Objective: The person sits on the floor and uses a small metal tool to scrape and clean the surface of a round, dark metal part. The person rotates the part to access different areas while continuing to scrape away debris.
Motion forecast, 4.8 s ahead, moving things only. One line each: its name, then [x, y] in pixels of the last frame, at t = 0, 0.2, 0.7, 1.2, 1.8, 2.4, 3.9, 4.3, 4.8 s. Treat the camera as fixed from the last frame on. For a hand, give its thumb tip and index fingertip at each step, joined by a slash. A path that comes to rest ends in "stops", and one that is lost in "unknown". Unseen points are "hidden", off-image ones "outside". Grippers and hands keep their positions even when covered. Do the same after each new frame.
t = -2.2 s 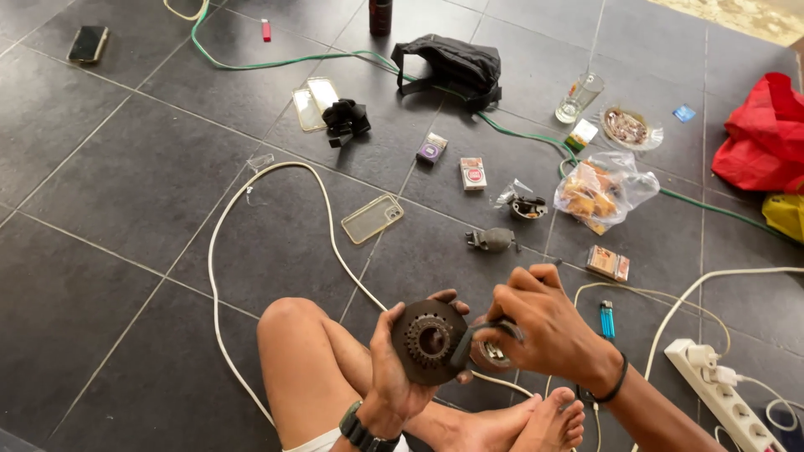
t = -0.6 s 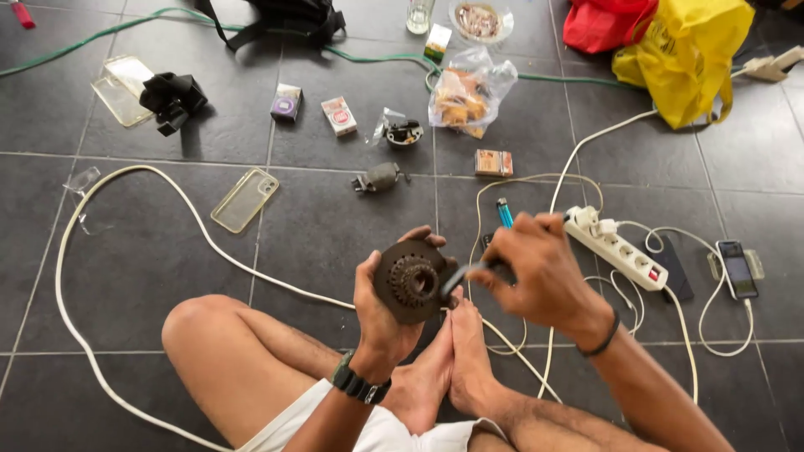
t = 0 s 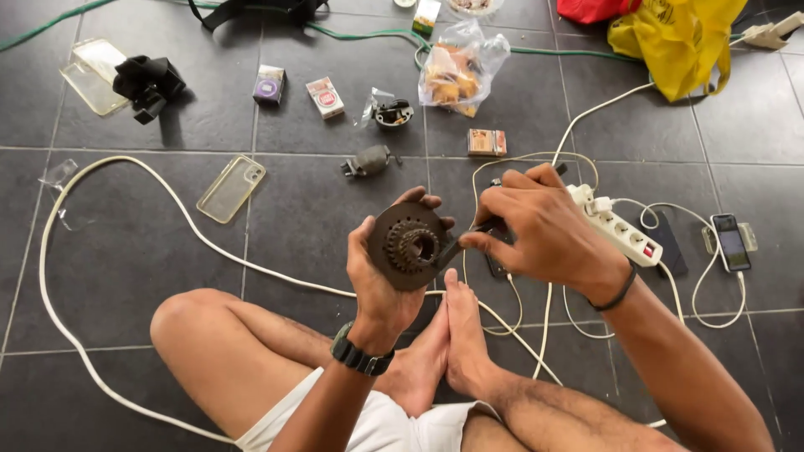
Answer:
round dark metal gear disc: [407, 246] [405, 243] [402, 241] [404, 246] [402, 251] [394, 253] [394, 254] [390, 252] [375, 262]
small dark brush-like tool: [484, 230] [483, 226] [483, 230] [476, 242] [470, 242] [467, 244] [454, 257] [461, 245] [551, 243]
left hand: [371, 221]/[419, 192] [366, 218]/[415, 187] [364, 215]/[412, 183] [367, 220]/[413, 187] [364, 226]/[413, 193] [358, 228]/[405, 196] [357, 229]/[403, 194] [350, 229]/[395, 194] [332, 244]/[375, 205]
right hand: [462, 242]/[486, 224] [454, 246]/[478, 223] [459, 248]/[479, 228] [449, 262]/[470, 240] [444, 262]/[464, 243] [445, 261]/[463, 240] [431, 282]/[447, 263] [443, 260]/[461, 244] [539, 257]/[550, 248]

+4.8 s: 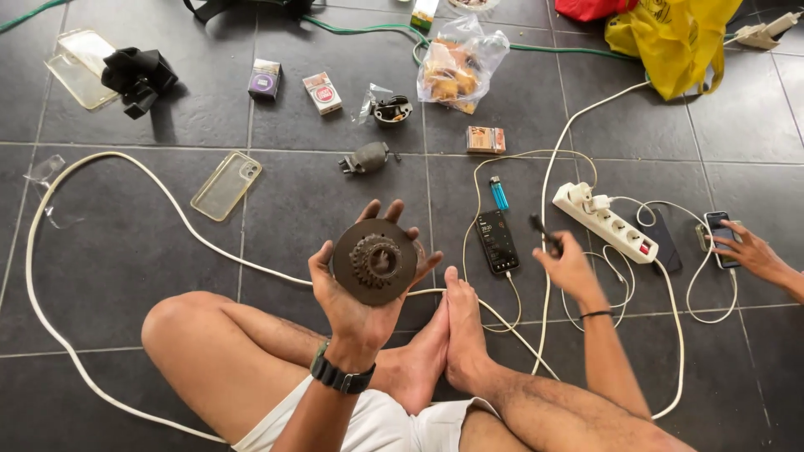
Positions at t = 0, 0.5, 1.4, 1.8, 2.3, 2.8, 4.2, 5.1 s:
round dark metal gear disc: [374, 261] [373, 265] [371, 268] [375, 273] [407, 285] [419, 283] [424, 288] [428, 288]
small dark brush-like tool: [548, 239] [521, 249] [528, 228] [539, 220] [484, 247] [448, 260] [460, 248] [450, 251]
left hand: [330, 243]/[374, 203] [332, 246]/[373, 210] [331, 249]/[371, 214] [342, 257]/[379, 224] [378, 259]/[427, 248] [409, 258]/[433, 252] [419, 253]/[443, 262] [426, 250]/[442, 267]
right hand: [535, 253]/[547, 243] [506, 265]/[525, 256] [506, 237]/[527, 238] [533, 219]/[539, 228] [472, 248]/[485, 255] [426, 279]/[446, 257] [441, 269]/[463, 244] [433, 273]/[455, 248]

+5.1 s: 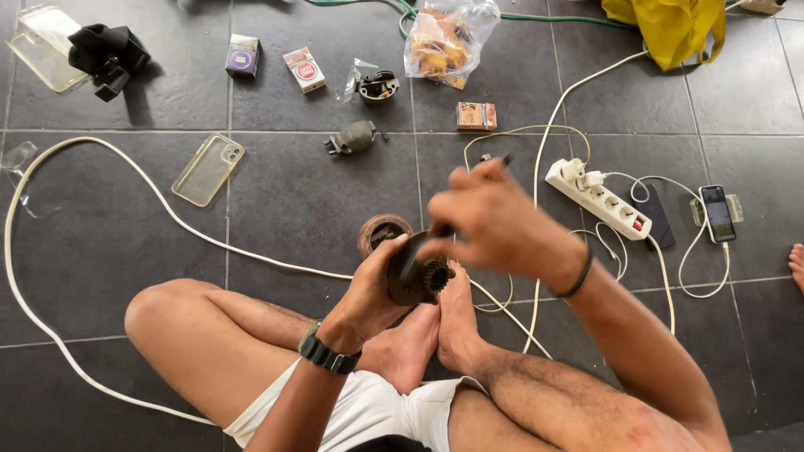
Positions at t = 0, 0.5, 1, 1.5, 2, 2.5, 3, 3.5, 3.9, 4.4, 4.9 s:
round dark metal gear disc: [416, 271] [416, 273] [385, 264] [376, 264] [372, 263] [377, 255] [396, 271] [396, 274] [390, 274] [398, 270] [398, 246]
small dark brush-like tool: [437, 232] [437, 228] [536, 174] [518, 226] [509, 222] [515, 196] [423, 233] [432, 217] [393, 255] [419, 216] [445, 214]
black smartphone: [490, 218] [490, 218] [490, 218] [490, 218] [492, 217] [518, 231] stops
left hand: [414, 232]/[431, 249] [411, 234]/[428, 247] [357, 233]/[410, 217] [345, 241]/[391, 222] [337, 243]/[386, 217] [344, 234]/[397, 210] [372, 247]/[413, 235] [380, 240]/[422, 235] [378, 241]/[414, 245] [370, 238]/[418, 246] [362, 249]/[381, 207]
right hand: [420, 255]/[443, 230] [419, 251]/[445, 225] [524, 186]/[535, 184] [496, 245]/[522, 230] [476, 236]/[511, 217] [522, 186]/[506, 202] [401, 251]/[426, 228] [409, 240]/[440, 212] [381, 286]/[405, 251] [397, 235]/[409, 229] [428, 223]/[424, 226]

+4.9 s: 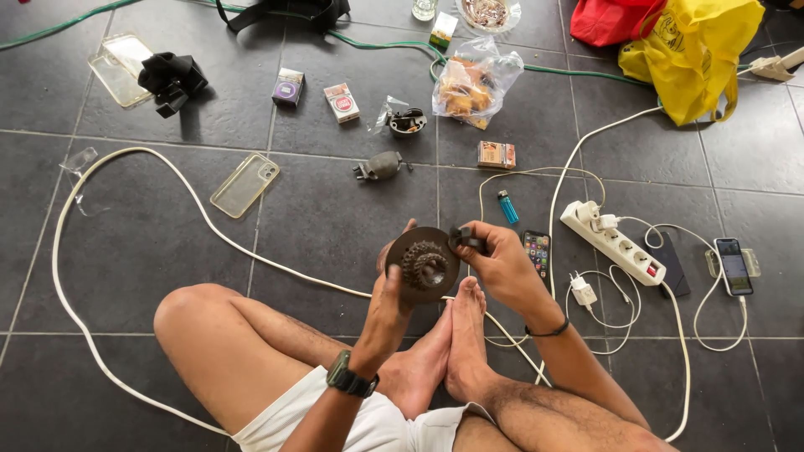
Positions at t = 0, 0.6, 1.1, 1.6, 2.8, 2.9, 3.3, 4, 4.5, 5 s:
round dark metal gear disc: [422, 264] [417, 274] [415, 280] [413, 276] [407, 279] [408, 279] [405, 284] [426, 285] [421, 288] [409, 301]
small dark brush-like tool: [467, 239] [456, 247] [439, 260] [451, 245] [426, 251] [432, 245] [434, 252] [453, 251] [425, 270] hidden
left hand: [390, 264]/[409, 227] [384, 254]/[426, 225] [384, 253]/[418, 243] [387, 248]/[424, 242] [394, 255]/[427, 250] [389, 256]/[423, 249] [390, 259]/[421, 249] [414, 254]/[443, 271] [428, 252]/[440, 272] [415, 248]/[446, 265]
right hand: [451, 246]/[447, 248] [429, 251]/[452, 256] [415, 278]/[436, 260] [417, 265]/[438, 247] [404, 279]/[436, 257] [409, 275]/[437, 244] [405, 279]/[436, 254] [430, 280]/[457, 250] [423, 295]/[444, 268] [416, 315]/[418, 277]

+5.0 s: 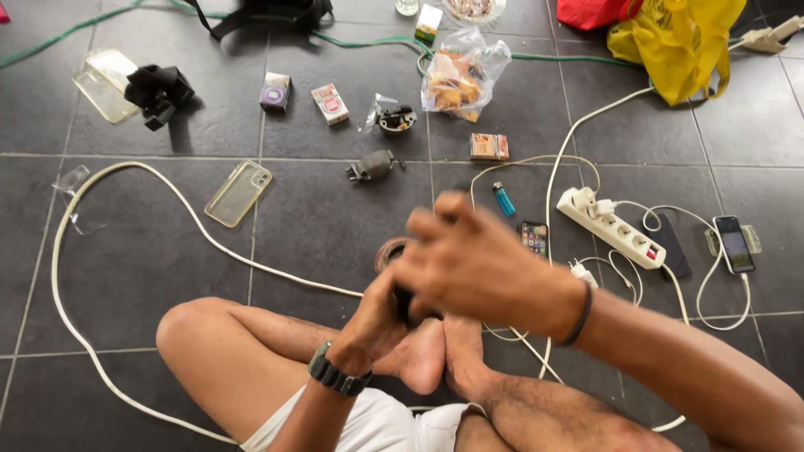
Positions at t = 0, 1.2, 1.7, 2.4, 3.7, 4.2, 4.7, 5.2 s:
round dark metal gear disc: [406, 299] [393, 256] [405, 246] [400, 254] [423, 166] [490, 118] [476, 75] [414, 86]
small dark brush-like tool: hidden [431, 282] [453, 244] [450, 220] [446, 170] [543, 90] [526, 56] [452, 89]
left hand: [409, 246]/[441, 261] [354, 243]/[393, 204] [368, 232]/[382, 236] [369, 230]/[400, 218] [400, 130]/[430, 128] [453, 88]/[481, 86] [433, 49]/[465, 37] [368, 58]/[400, 36]
right hand: [413, 312]/[413, 275] [419, 297]/[437, 281] [425, 266]/[432, 243] [455, 228]/[452, 223] [430, 170]/[449, 169] [517, 94]/[536, 94] [499, 59]/[521, 66] [425, 94]/[453, 108]

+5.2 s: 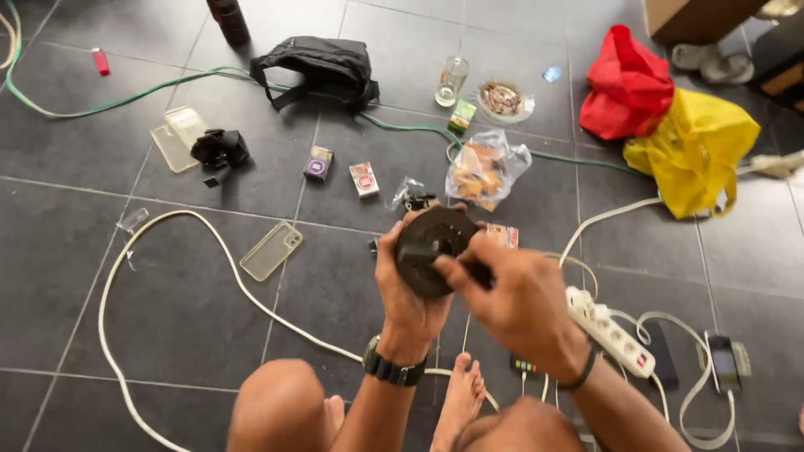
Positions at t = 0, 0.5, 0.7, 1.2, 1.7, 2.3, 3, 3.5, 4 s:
round dark metal gear disc: [435, 251] [385, 333] [378, 357] [391, 433] outside outside outside outside outside
small dark brush-like tool: [465, 260] [463, 314] [439, 347] [412, 429] outside outside outside outside outside
left hand: [401, 221]/[429, 214] [346, 287]/[393, 284] [337, 311]/[388, 305] [347, 393]/[378, 389] outside outside outside outside outside
right hand: [442, 264]/[464, 270] [427, 309]/[455, 296] [411, 341]/[433, 343] [426, 447]/[447, 445] outside outside outside outside outside

